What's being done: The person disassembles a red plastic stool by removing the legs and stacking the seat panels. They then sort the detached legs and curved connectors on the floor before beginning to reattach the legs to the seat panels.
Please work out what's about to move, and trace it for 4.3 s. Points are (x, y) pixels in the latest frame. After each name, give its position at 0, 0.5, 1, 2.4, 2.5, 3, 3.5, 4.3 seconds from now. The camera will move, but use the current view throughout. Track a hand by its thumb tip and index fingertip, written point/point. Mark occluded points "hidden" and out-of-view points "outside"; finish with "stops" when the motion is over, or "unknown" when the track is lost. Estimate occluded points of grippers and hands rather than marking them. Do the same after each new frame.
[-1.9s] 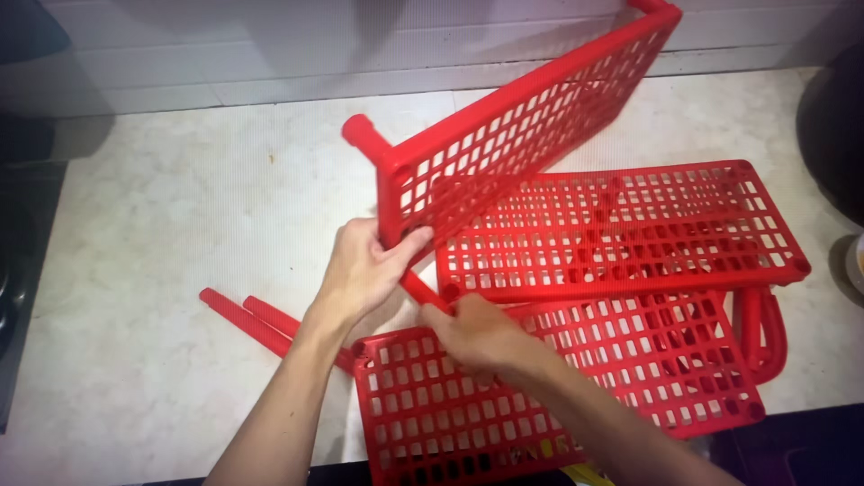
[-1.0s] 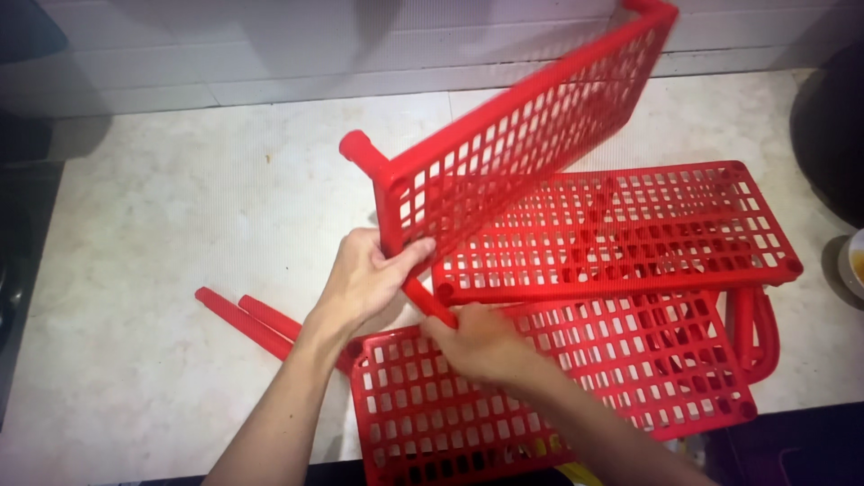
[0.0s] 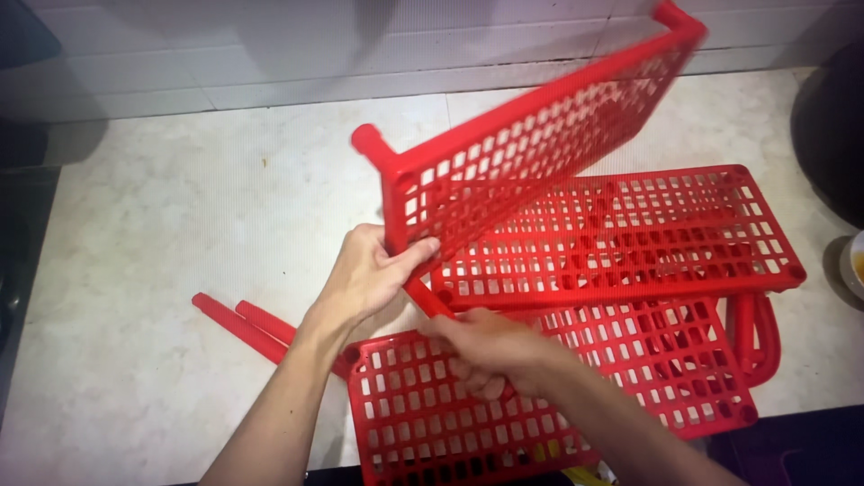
red plastic lattice panel with corner sockets: (537, 151) (536, 151) (533, 138) (503, 136) (495, 135) (447, 160) (418, 174) (434, 204)
red plastic leg tube: (447, 321) (450, 325) (456, 317) (508, 284) (513, 285) (431, 333) (409, 315) (416, 315)
red plastic foot cap: (667, 14) (656, 9) hidden (639, 0) outside hidden hidden hidden
red plastic foot cap: (367, 140) (361, 149) (364, 130) (323, 113) (312, 109) (248, 124) hidden hidden
left hand: (428, 247)/(435, 245) (429, 253)/(434, 251) (431, 236)/(434, 232) (402, 220)/(401, 215) (393, 221)/(390, 219) (330, 217)/(327, 214) (277, 233)/(298, 228) (253, 265)/(291, 281)
right hand: (428, 325)/(453, 356) (431, 333)/(448, 359) (436, 318)/(457, 344) (487, 291)/(483, 299) (498, 290)/(491, 302) (408, 349)/(425, 318) (421, 335)/(445, 318) (623, 208)/(640, 182)

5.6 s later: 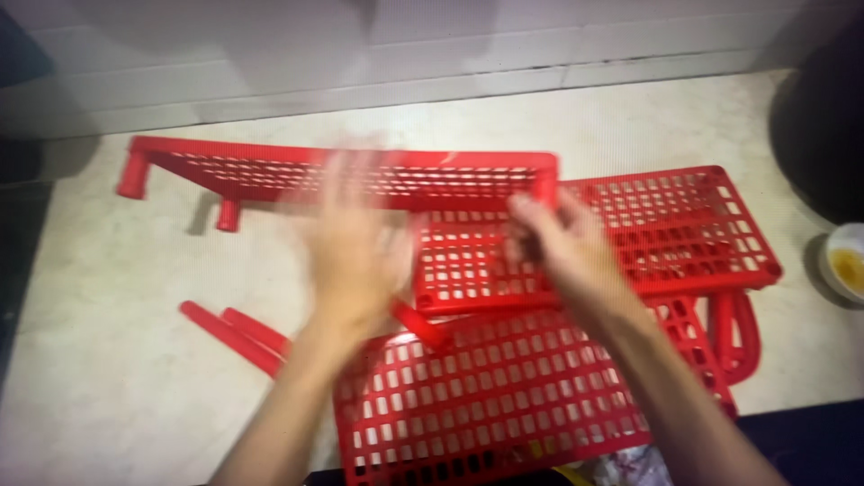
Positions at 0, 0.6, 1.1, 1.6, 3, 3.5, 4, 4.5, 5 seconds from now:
red plastic lattice panel with corner sockets: (344, 180) (320, 202) (309, 209) (310, 208) (319, 206) (324, 209) (332, 201) (330, 190) (371, 202)
red plastic foot cap: (543, 216) (525, 249) (510, 256) (506, 257) (519, 252) (522, 260) (538, 256) (561, 260) (578, 226)
red plastic foot cap: (228, 217) (214, 230) hidden hidden hidden hidden hidden hidden hidden
red plastic foot cap: (132, 181) (112, 226) (103, 267) (97, 268) (112, 270) (111, 268) (120, 269) (122, 267) hidden
left hand: (417, 219)/(390, 150) (463, 209)/(465, 172) (443, 221)/(456, 185) (436, 212)/(453, 197) (456, 201)/(465, 194) (454, 198)/(477, 193) (466, 191)/(481, 192) (427, 182)/(470, 166) (425, 250)/(448, 221)
right hand: (522, 201)/(519, 218) (493, 240)/(512, 257) (487, 250)/(502, 261) (480, 259)/(491, 266) (488, 244)/(493, 262) (497, 252)/(536, 277) (524, 244)/(521, 272) (555, 279)/(554, 290) (542, 228)/(581, 194)

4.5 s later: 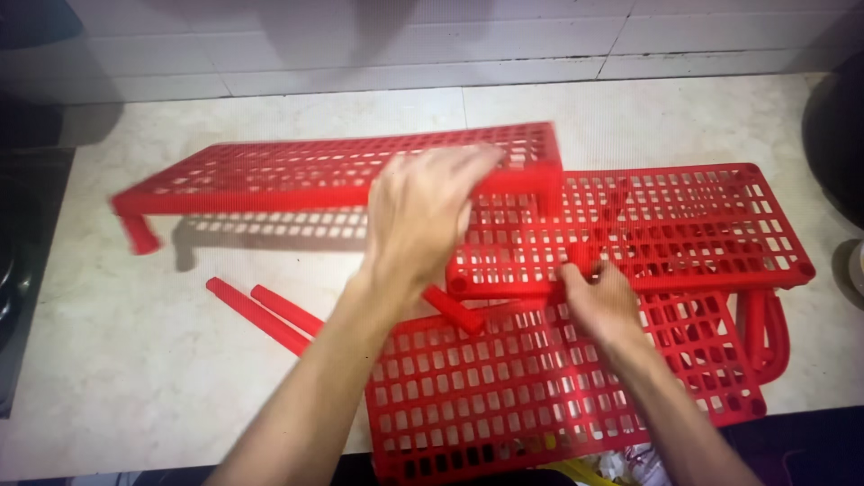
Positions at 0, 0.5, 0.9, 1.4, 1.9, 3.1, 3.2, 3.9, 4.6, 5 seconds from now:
red plastic lattice panel with corner sockets: (351, 173) (394, 187) (396, 207) (359, 202) (334, 197) (331, 181) (331, 181) (322, 178) stops
red plastic foot cap: (581, 257) (602, 223) (599, 216) (594, 206) stops
red plastic foot cap: hidden hidden (585, 183) (521, 252) (491, 262) (484, 276) (484, 276) (472, 270) (473, 265) (476, 257)
red plastic foot cap: hidden hidden hidden (263, 36) (220, 37) (241, 20) (241, 20) (229, 17) stops
left hand: (451, 170)/(495, 155) (445, 239)/(472, 210) (434, 303)/(425, 251) (359, 345)/(374, 277) (433, 227)/(333, 210) (427, 218)/(331, 205) (425, 221)/(330, 203) (419, 217)/(325, 202) stops
right hand: (570, 275)/(568, 287) (563, 224)/(604, 190) (537, 204)/(540, 176) (478, 283)/(481, 282) (473, 289)/(467, 275) (470, 250)/(480, 294) (470, 250)/(480, 291) (458, 248)/(478, 296) (463, 239)/(485, 295) (468, 270)/(452, 271)

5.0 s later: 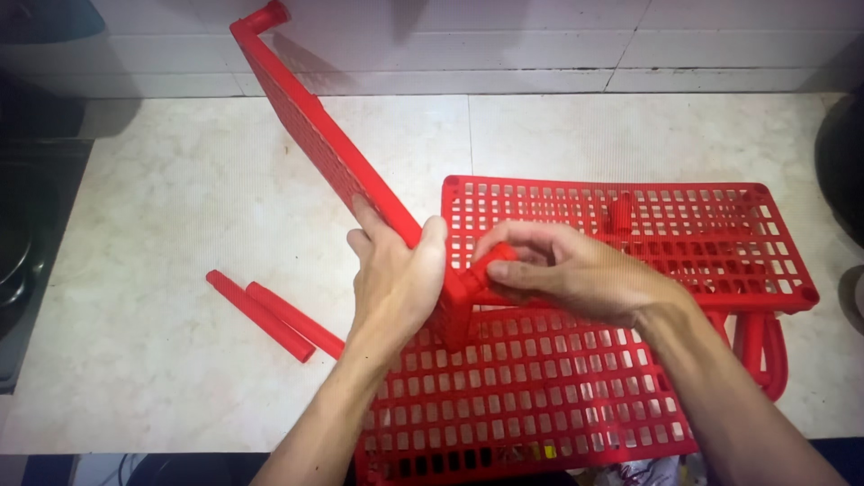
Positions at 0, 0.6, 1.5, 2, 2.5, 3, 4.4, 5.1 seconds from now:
red plastic lattice panel with corner sockets: (348, 175) (345, 174) (301, 225) (323, 219) (407, 238) (405, 233) (349, 238) (359, 233)
red plastic foot cap: (498, 261) (497, 260) (549, 242) (538, 240) (414, 317) stops
red plastic foot cap: (274, 14) (271, 13) (160, 62) (166, 36) (401, 11) (548, 45) (578, 237) (581, 238)
red plastic foot cap: hidden hidden (273, 104) (299, 36) (498, 77) (569, 154) (548, 226) hidden
left hand: (440, 220)/(348, 202) (435, 224)/(345, 203) (323, 276)/(285, 259) (341, 300)/(329, 275) (338, 311)/(324, 292) (295, 275)/(303, 277) (443, 235)/(449, 206) (474, 212)/(485, 194)
right hand: (489, 273)/(473, 274) (488, 284)/(476, 278) (544, 258)/(561, 225) (550, 227)/(533, 220) (538, 229)/(523, 225) (556, 221)/(572, 204) (559, 227)/(585, 245) (551, 236)/(589, 261)

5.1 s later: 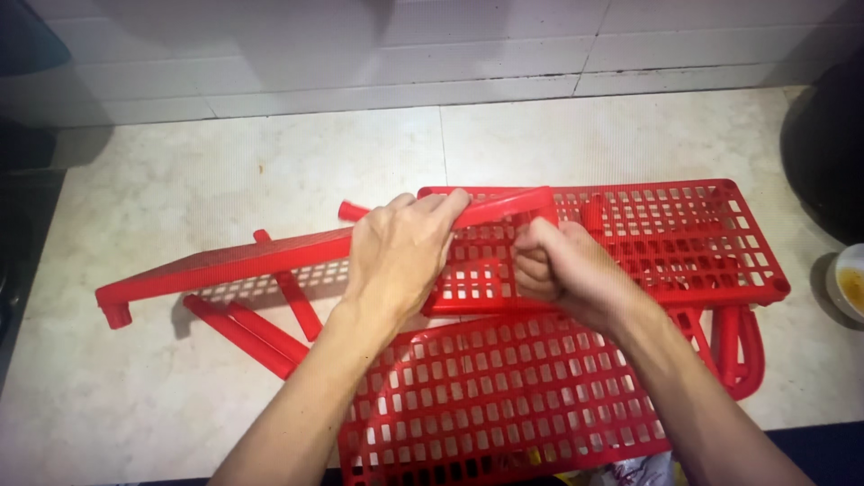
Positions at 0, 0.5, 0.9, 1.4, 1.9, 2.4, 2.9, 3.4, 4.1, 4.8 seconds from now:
red plastic lattice panel with corner sockets: (328, 247) (330, 245) (329, 244) (328, 242) (327, 241) (321, 239) (321, 240) (318, 226) (390, 239) (364, 217)
red plastic foot cap: (548, 240) (552, 239) (549, 234) (549, 231) (551, 231) (539, 234) (542, 227) (535, 242) (547, 227) (561, 210)
red plastic foot cap: hidden hidden hidden hidden hidden hidden (511, 209) (538, 206) (575, 201) (544, 237)
left hand: (443, 219)/(453, 201) (449, 220)/(455, 205) (449, 213)/(458, 200) (456, 218)/(460, 197) (453, 218)/(461, 199) (448, 216)/(450, 203) (439, 209)/(450, 187) (427, 190)/(440, 161) (407, 300)/(421, 249) (532, 322)/(443, 192)
right hand: (520, 239)/(557, 262) (532, 232)/(526, 260) (519, 238)/(524, 257) (515, 243)/(561, 262) (527, 237)/(527, 261) (532, 220)/(513, 240) (522, 226)/(535, 219) (528, 245)/(536, 228) (538, 207)/(535, 192) (508, 251)/(518, 253)

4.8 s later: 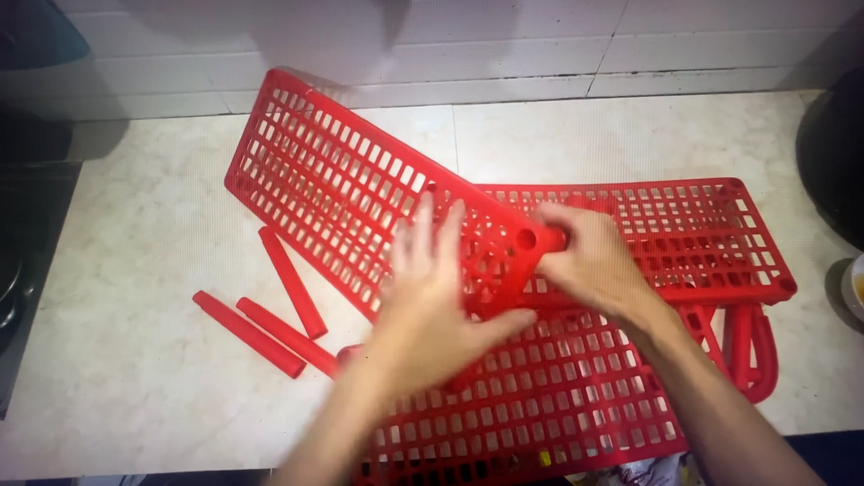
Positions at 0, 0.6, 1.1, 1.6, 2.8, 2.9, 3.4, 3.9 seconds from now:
red plastic lattice panel with corner sockets: (378, 216) (389, 224) (386, 217) (387, 223) (400, 213) (401, 216) (412, 217) (392, 187)
red plastic foot cap: (556, 239) (552, 250) (548, 247) (547, 269) (591, 303) (593, 297) (605, 264) (625, 253)
left hand: (545, 324)/(457, 192) (481, 298)/(477, 203) (482, 285)/(474, 194) (485, 289)/(479, 200) (554, 322)/(503, 218) (537, 277)/(486, 223) (383, 249)/(380, 266) (376, 227)/(387, 225)
right hand: (520, 253)/(531, 254) (513, 267)/(531, 285) (513, 247)/(523, 248) (524, 276)/(511, 261) (576, 265)/(549, 263) (579, 261)/(564, 260) (571, 267)/(592, 233) (592, 242)/(587, 226)

